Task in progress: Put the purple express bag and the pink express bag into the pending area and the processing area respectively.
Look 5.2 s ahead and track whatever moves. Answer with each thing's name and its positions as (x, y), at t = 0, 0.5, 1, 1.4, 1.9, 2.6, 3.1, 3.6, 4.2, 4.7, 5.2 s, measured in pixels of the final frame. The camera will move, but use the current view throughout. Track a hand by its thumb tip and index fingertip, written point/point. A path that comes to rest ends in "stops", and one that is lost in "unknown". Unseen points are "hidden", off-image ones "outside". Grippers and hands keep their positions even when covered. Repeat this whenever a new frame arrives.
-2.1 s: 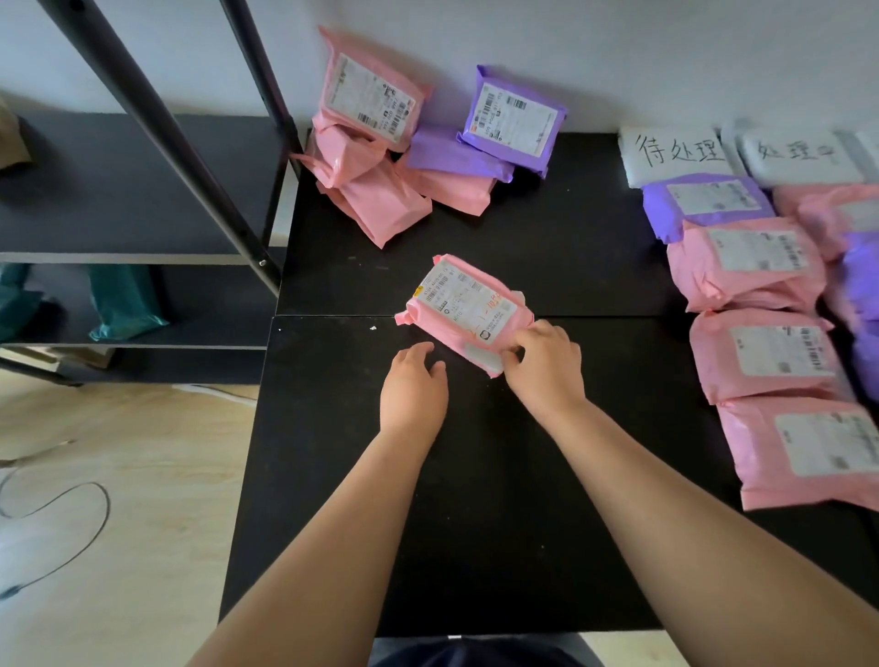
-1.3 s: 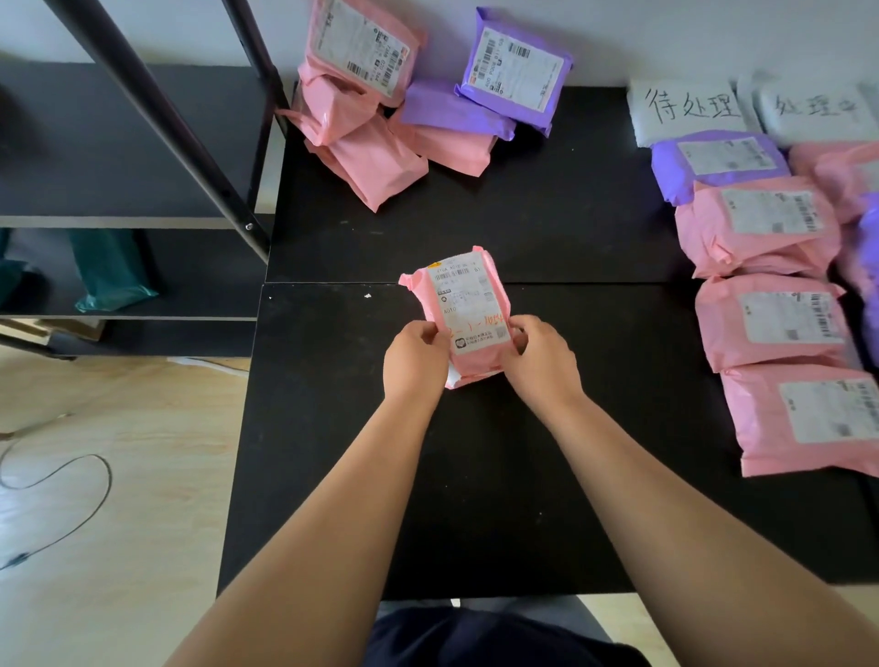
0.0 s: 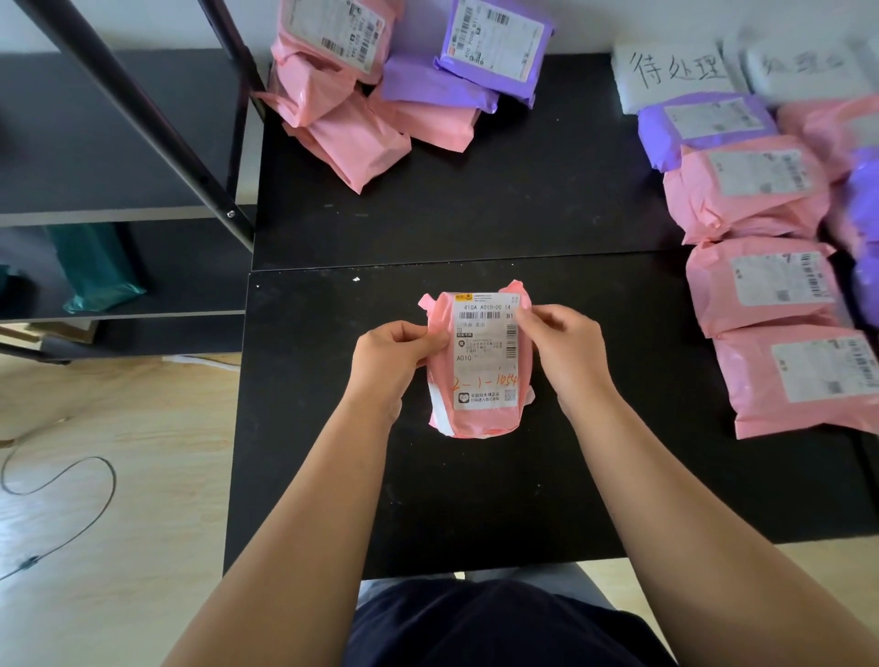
pink express bag with orange handwriting on label: (479, 362) (469, 358) (468, 363) (468, 353) (476, 336) (459, 357) (507, 363) (722, 428) outside outside outside
left hand: (447, 339)/(439, 342) (432, 307)/(422, 329) (421, 296)/(415, 315) (409, 302)/(414, 318) (437, 337)/(434, 350) (413, 337)/(409, 352) (457, 344)/(458, 349) (643, 385)/(632, 386) outside outside outside
right hand: (519, 309)/(519, 310) (519, 312)/(515, 318) (518, 306)/(518, 308) (521, 328)/(509, 334) (527, 323)/(523, 325) (510, 337)/(505, 348) (552, 372)/(551, 353) (747, 430)/(735, 417) outside outside outside

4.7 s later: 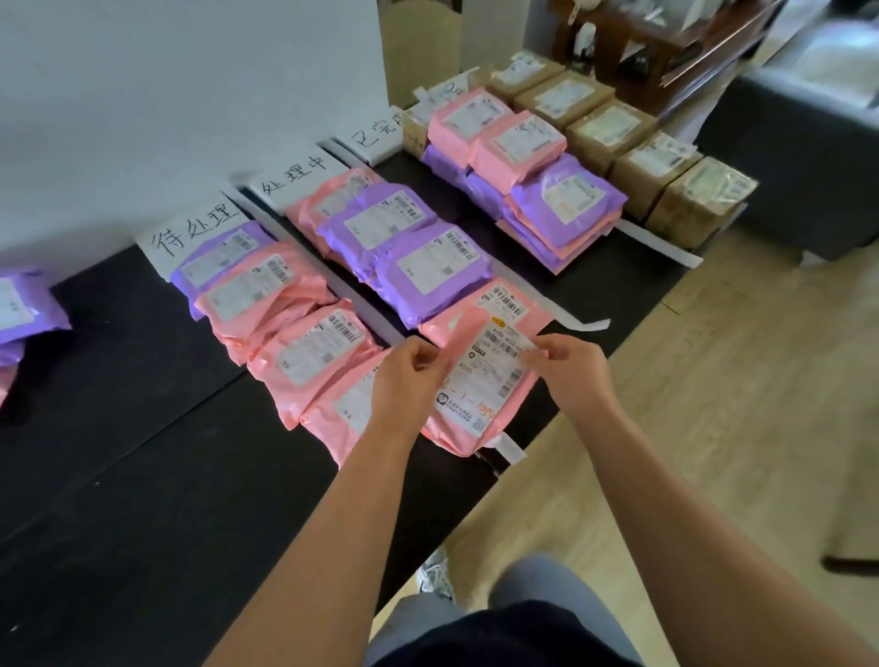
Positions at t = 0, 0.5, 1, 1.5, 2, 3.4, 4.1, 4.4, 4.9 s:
pink express bag with orange handwriting on label: (481, 380) (492, 318) (482, 320) (481, 317) (492, 309) (436, 357) stops
left hand: (448, 354)/(442, 361) (447, 321)/(416, 327) (456, 323)/(433, 322) (459, 325)/(430, 330) (403, 352)/(376, 344) outside outside outside outside
right hand: (523, 351)/(519, 344) (542, 301)/(547, 301) (530, 298)/(537, 308) (529, 285)/(542, 288) (482, 288)/(490, 293) (43, 495)/(48, 480) outside outside outside

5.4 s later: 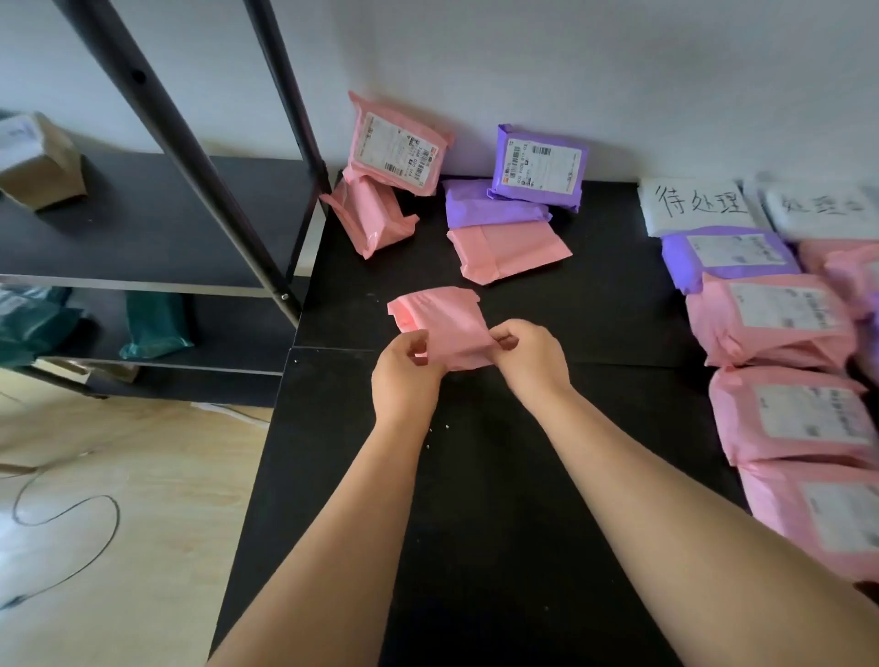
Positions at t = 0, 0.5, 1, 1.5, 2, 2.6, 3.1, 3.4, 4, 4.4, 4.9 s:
pink express bag with white label: (444, 327) (533, 409) (549, 462) (570, 493) (567, 502) (574, 492) (580, 507) (605, 507) (578, 500) (591, 499) (590, 479)
left hand: (439, 359)/(422, 329) (519, 441)/(505, 392) (530, 444)/(532, 449) (548, 475)/(540, 467) (547, 506)/(541, 490) (566, 528)/(564, 514) (571, 485)/(571, 484) (595, 513)/(586, 504) (554, 512)/(541, 497) (571, 522)/(563, 511) (568, 517)/(564, 504)
right hand: (493, 348)/(489, 332) (606, 417)/(596, 405) (640, 443)/(633, 428) (632, 485)/(626, 483) (641, 488)/(628, 484) (658, 475)/(650, 448) (673, 491)/(656, 465) (700, 475)/(698, 479) (654, 519)/(646, 519) (658, 511)/(660, 510) (671, 496)/(671, 504)

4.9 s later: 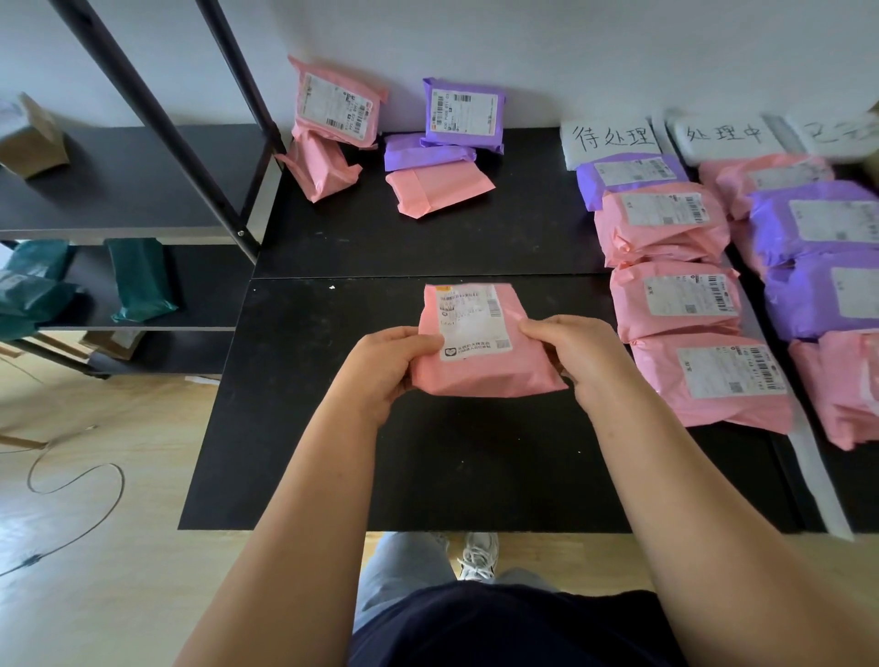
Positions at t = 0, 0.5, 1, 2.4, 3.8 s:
pink express bag with white label: (481, 340) (486, 290) (487, 286) (533, 312) (697, 290)
left hand: (440, 343)/(441, 339) (446, 272)/(447, 272) (447, 266)/(446, 263) (497, 252)/(504, 233) (666, 305)/(662, 293)
right hand: (522, 325)/(525, 333) (542, 304)/(543, 302) (548, 315)/(554, 306) (604, 286)/(600, 289) (779, 297)/(769, 282)

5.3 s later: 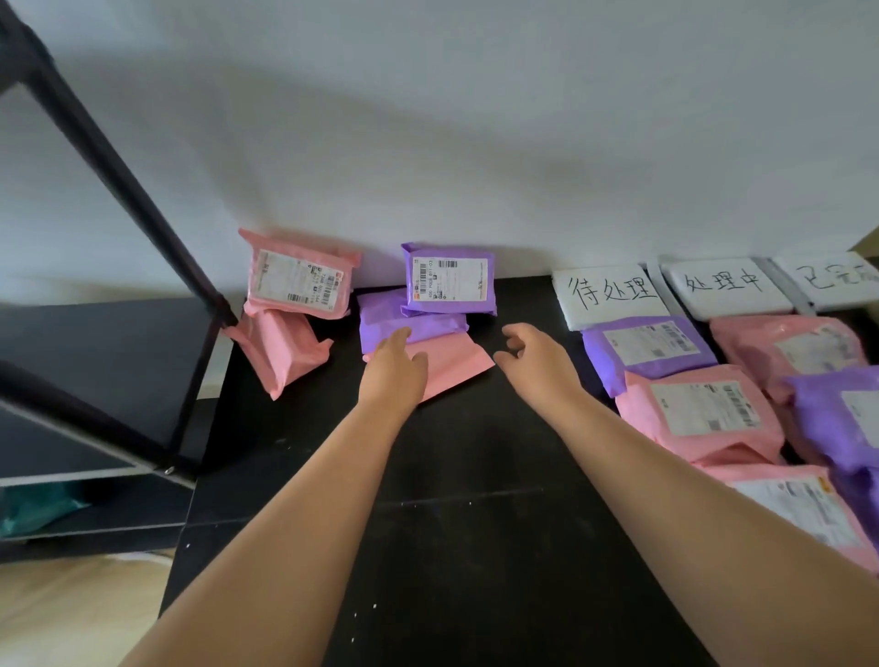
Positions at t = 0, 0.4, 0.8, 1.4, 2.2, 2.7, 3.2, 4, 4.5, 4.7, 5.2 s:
purple express bag with white label: (450, 281) (452, 280) (453, 278) (455, 355) (488, 650) (476, 653) outside outside outside outside outside
left hand: (415, 352)/(404, 323) (415, 298)/(411, 291) (421, 298)/(425, 288) (397, 371)/(399, 356) (407, 651)/(417, 618) outside outside outside outside outside outside
right hand: (498, 351)/(505, 324) (489, 293)/(499, 282) (487, 291)/(486, 285) (497, 354)/(512, 352) outside (534, 653)/(532, 602) outside outside outside outside outside

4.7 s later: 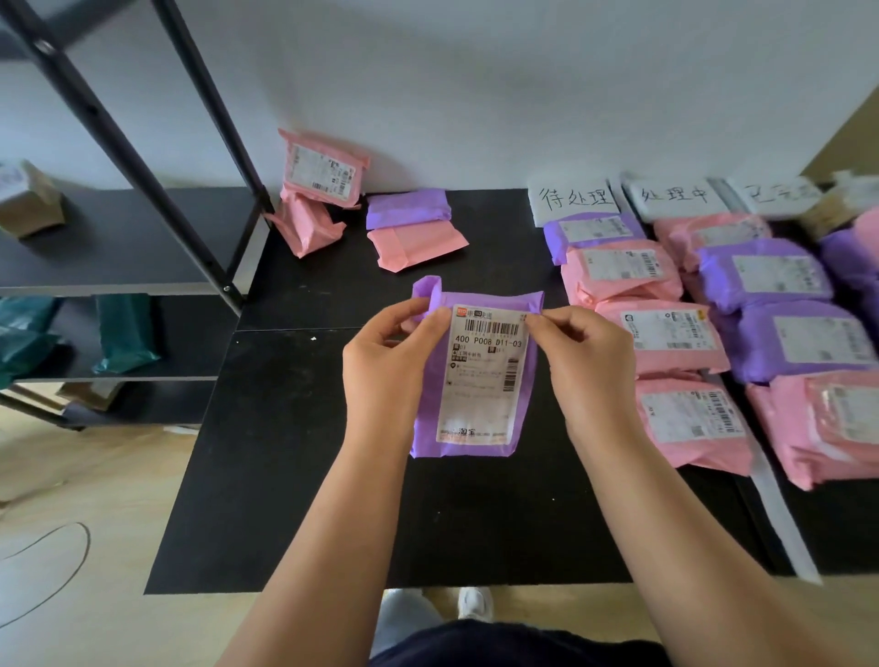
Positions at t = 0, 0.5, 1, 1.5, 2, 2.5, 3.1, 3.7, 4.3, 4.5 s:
purple express bag with white label: (475, 371) (431, 361) (418, 356) (402, 340) (435, 328) (429, 318) (424, 328) (440, 335) (453, 352) (459, 373)
left hand: (444, 310)/(438, 301) (390, 281)/(392, 289) (386, 257)/(386, 273) (342, 255)/(352, 274) (387, 296)/(393, 307) (380, 284)/(380, 300) (373, 287)/(373, 303) (387, 302)/(391, 314) (413, 328)/(417, 326) (422, 333)/(429, 337)
right hand: (531, 318)/(526, 329) (497, 296)/(490, 310) (497, 271)/(498, 308) (448, 313)/(453, 319) (493, 305)/(494, 313) (488, 310)/(492, 317) (477, 315)/(485, 334) (499, 314)/(502, 338) (517, 338)/(547, 304) (527, 343)/(563, 303)

